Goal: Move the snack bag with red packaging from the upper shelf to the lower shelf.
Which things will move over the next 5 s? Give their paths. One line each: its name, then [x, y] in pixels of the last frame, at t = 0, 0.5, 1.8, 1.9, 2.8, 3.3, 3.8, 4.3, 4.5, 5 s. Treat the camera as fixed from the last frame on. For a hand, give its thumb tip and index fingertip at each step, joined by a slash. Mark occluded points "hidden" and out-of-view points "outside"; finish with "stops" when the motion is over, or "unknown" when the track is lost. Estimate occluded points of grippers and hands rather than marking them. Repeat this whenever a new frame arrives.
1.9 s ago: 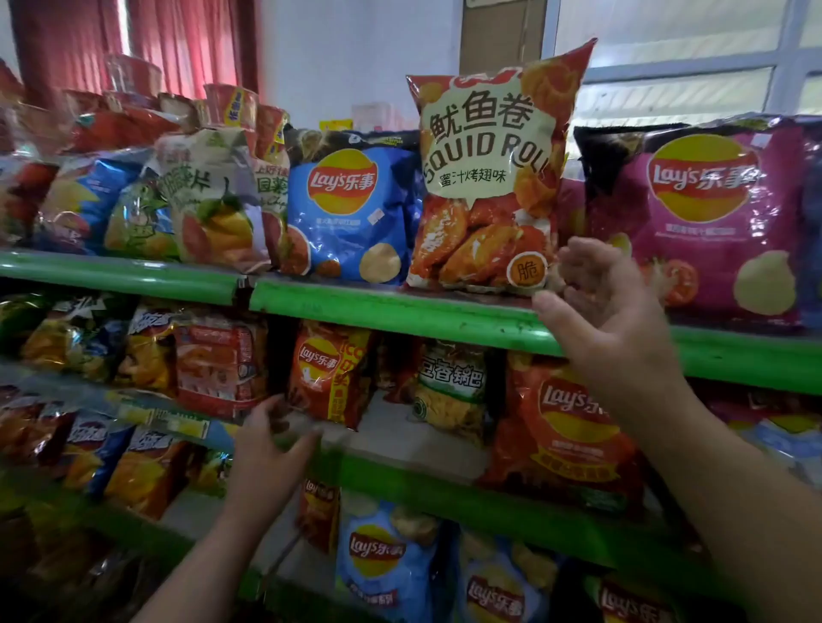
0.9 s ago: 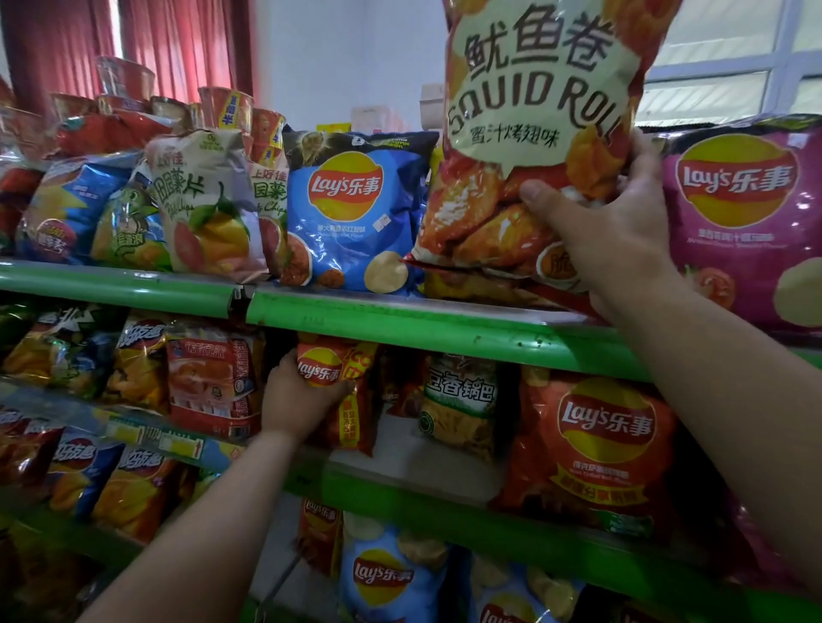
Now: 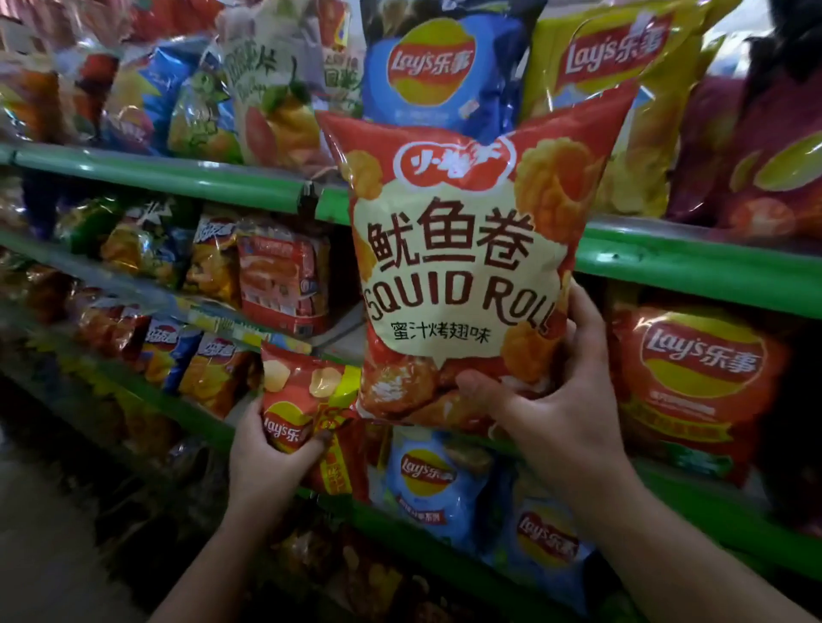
red Squid Roll snack bag: [462, 270] [430, 388] [321, 545] [302, 557] [257, 580] [335, 573] [376, 568] [362, 566] [359, 566] [352, 564]
small red Lay's bag with yellow stripe: [312, 421] [307, 456] [344, 433] stops
small red Lay's bag with yellow stripe: hidden [338, 551] hidden hidden [357, 579] outside outside [395, 622] [395, 615] [392, 584]
left hand: [334, 429]/[268, 393] [321, 460]/[304, 432] [314, 572]/[291, 502] [294, 585]/[273, 521] [251, 611]/[231, 555] [326, 590]/[322, 535] [367, 576]/[359, 525] [356, 584]/[318, 538] [348, 587]/[325, 546] outside/[388, 554]
right hand: [462, 390]/[557, 269] [418, 470]/[498, 395] outside/[378, 541] outside/[364, 561] [368, 616]/[379, 579] outside outside outside/[412, 587] outside/[411, 580] [395, 602]/[407, 540]

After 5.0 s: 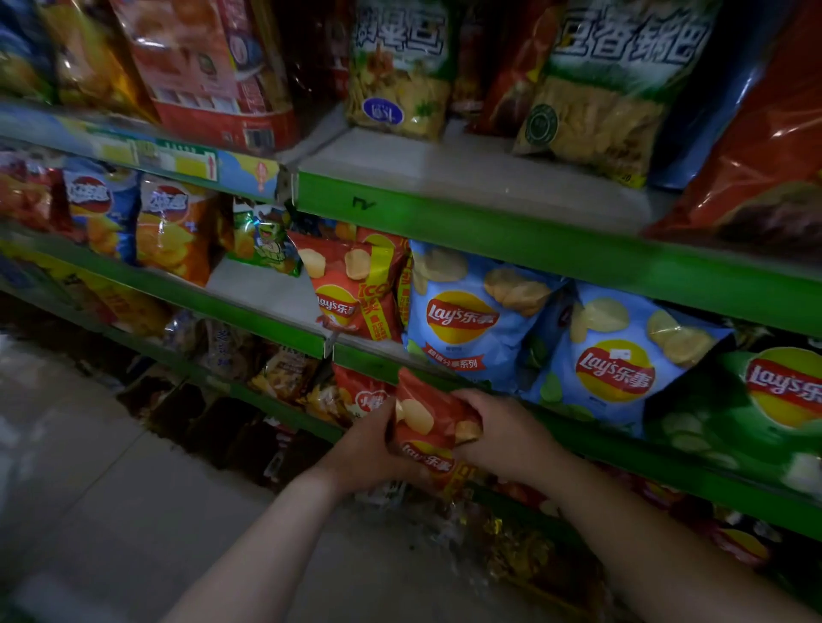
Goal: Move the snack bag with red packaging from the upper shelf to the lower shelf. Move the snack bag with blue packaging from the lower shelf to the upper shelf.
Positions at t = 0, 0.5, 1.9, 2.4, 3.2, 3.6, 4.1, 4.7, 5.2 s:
small red Lay's bag with yellow stripe: [434, 434] [357, 391] [420, 307] [484, 298] [522, 328] stops
large blue Lay's bag with red ribbon: [469, 315] [468, 316] [502, 415] [561, 412] outside outside outside outside outside
large red Lay's bag: [764, 154] [764, 154] [764, 154] [764, 154] [764, 154] [764, 154] [764, 154] [757, 133] [613, 124]
left hand: [434, 471]/[425, 404] [356, 413]/[339, 371] [427, 326]/[401, 289] [443, 338]/[450, 315] [685, 439]/[690, 425] outside/[718, 345] [817, 409]/[727, 333] outside outside
right hand: [440, 451]/[443, 389] [465, 322]/[516, 302] [555, 392]/[537, 363] [619, 397]/[609, 362] outside outside outside outside outside

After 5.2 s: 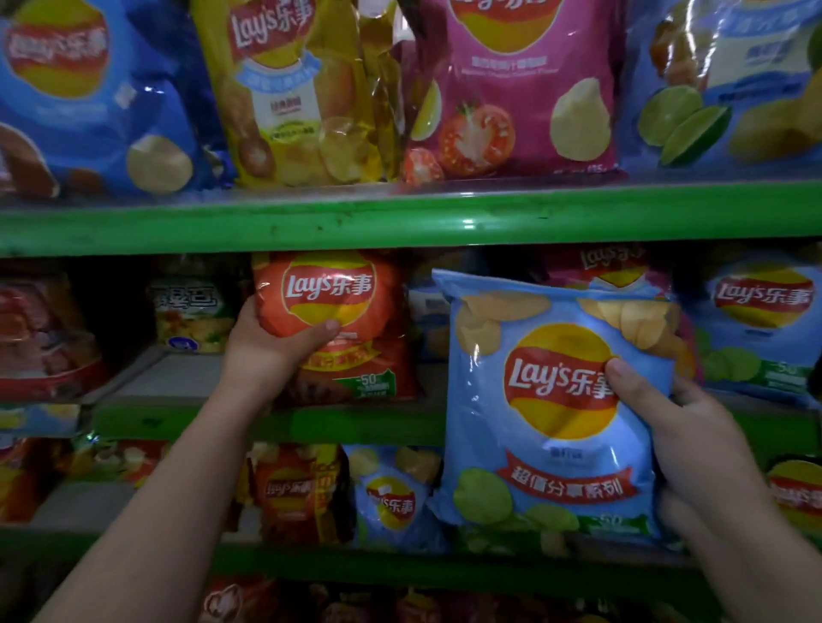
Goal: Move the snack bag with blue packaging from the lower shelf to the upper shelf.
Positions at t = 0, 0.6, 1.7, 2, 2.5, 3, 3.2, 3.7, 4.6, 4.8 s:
small red Lay's bag with yellow stripe: [295, 495] [295, 495] [278, 490] stops
large blue Lay's bag with red ribbon: [555, 405] [429, 318] [409, 318] stops
large red Lay's bag: [334, 328] [189, 337] [61, 495] [35, 512] [36, 442] outside outside [7, 397] [203, 315] [225, 319]
green and white rice cracker bag: [314, 301] [314, 301] [314, 301] [314, 301] [314, 301] [261, 303] [174, 312] [109, 307] stops
left hand: [337, 323]/[288, 292] [182, 333]/[146, 302] [50, 541]/[15, 487] [23, 554]/outside [36, 483]/outside outside outside [14, 442]/outside [250, 329]/[217, 284] [249, 328]/[192, 290]
right hand: [614, 369]/[600, 357] [455, 266]/[464, 271] [272, 476]/[328, 445] [266, 479]/[332, 440] [249, 396]/[257, 377] [270, 310]/[319, 290] [196, 323]/[241, 296] [190, 300]/[203, 304] [270, 318]/[323, 275] [305, 316]/[312, 294]

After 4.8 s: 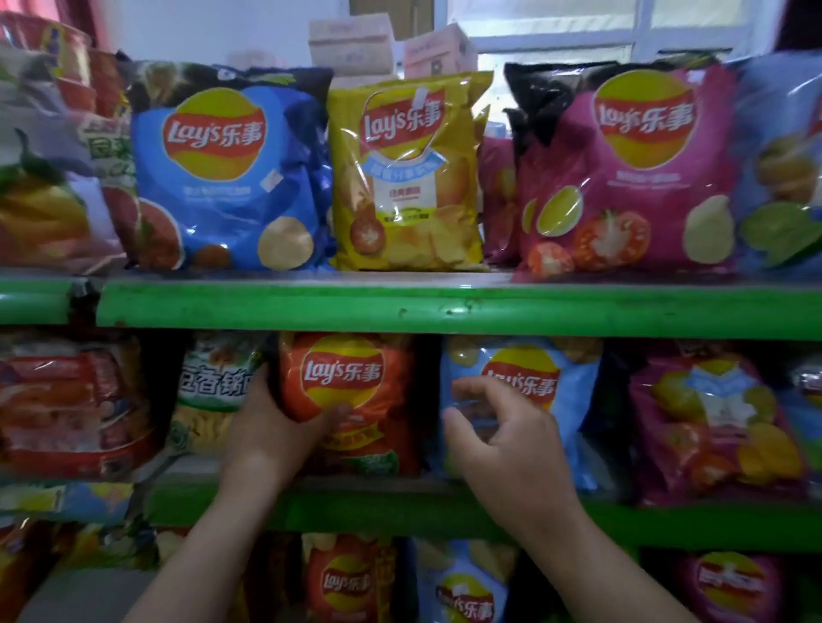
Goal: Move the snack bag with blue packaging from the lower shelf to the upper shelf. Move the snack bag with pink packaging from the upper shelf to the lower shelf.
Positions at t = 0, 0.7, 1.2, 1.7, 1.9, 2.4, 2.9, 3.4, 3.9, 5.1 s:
large red Lay's bag: [347, 401] [515, 366] stops
large pale blue lime Lay's bag with white label: [783, 161] [783, 161] [783, 161] [783, 161] [783, 161] [783, 161] [799, 173] outside [781, 125] [704, 546]
large pink Lay's bag with blue ribbon: [717, 421] [717, 421] [717, 421] [717, 421] [717, 421] [717, 421] [717, 421] [717, 421] [717, 421] outside
left hand: [351, 406]/[281, 361] [591, 237]/[576, 209] [396, 216]/[366, 182] [476, 215]/[450, 177] [625, 184]/[561, 136] outside/[821, 118] outside/[810, 122] outside outside/[804, 121] [780, 607]/[653, 472]
right hand: [443, 403]/[443, 379] outside outside [728, 173]/[775, 134] [729, 176]/[745, 148] outside outside outside outside outside

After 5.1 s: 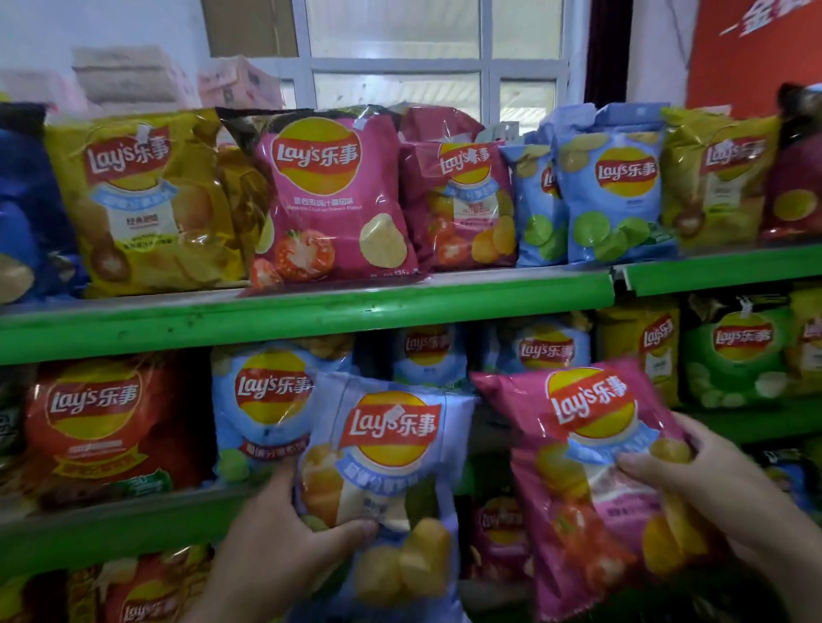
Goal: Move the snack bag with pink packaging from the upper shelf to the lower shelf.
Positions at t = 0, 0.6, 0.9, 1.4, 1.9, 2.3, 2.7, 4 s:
large pale blue lime Lay's bag with white label: [383, 495] [439, 376] [446, 382] stops
large pink Lay's bag with blue ribbon: [604, 482] [586, 251] [530, 171] [490, 184] [488, 193] [488, 193] [488, 193] hidden
small pink Lay's bag with black top: [796, 167] [796, 167] [796, 167] [796, 167] [796, 167] [796, 167] [796, 167] [720, 438]
left hand: [379, 527]/[335, 443] [456, 381]/[406, 367] [452, 403]/[404, 372] [440, 395]/[395, 350] [441, 392]/[413, 359] [484, 370]/[468, 345] [560, 361]/[549, 332] [480, 508]/[481, 498]
right hand: [618, 472]/[624, 418] [622, 250]/[624, 228] [541, 167]/[572, 151] [501, 160]/[525, 145] [525, 175]/[569, 155] [717, 209]/[714, 208] outside [720, 477]/[696, 428]

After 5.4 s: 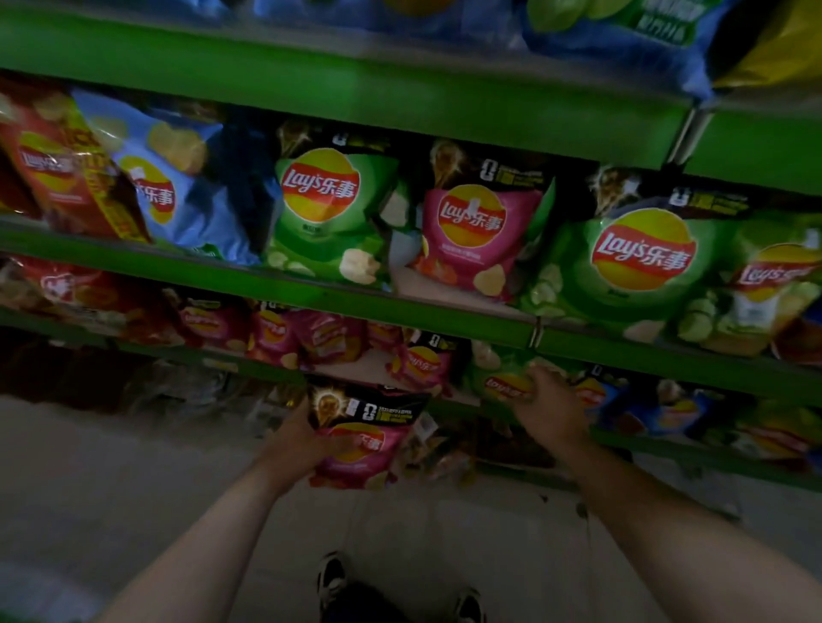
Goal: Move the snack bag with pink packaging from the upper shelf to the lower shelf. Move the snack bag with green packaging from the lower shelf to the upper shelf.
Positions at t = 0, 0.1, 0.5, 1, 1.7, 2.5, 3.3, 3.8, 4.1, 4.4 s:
small pink Lay's bag with black top: [362, 433] [357, 427] [348, 388] [345, 353] [350, 342] [360, 345] hidden hidden hidden hidden
small pink Lay's bag with black top: [475, 225] [475, 225] [475, 225] [475, 225] [475, 225] [509, 306] hidden hidden hidden [580, 16]
left hand: [366, 441]/[349, 401] [365, 433]/[348, 390] [346, 399]/[332, 364] [252, 386]/[248, 371] [324, 351]/[331, 340] [371, 240]/[380, 223] unknown
right hand: [507, 395]/[518, 376] [478, 402]/[486, 382] [377, 370]/[387, 355] [376, 344]/[380, 341] [391, 331]/[392, 342] [526, 282]/[556, 262] unknown

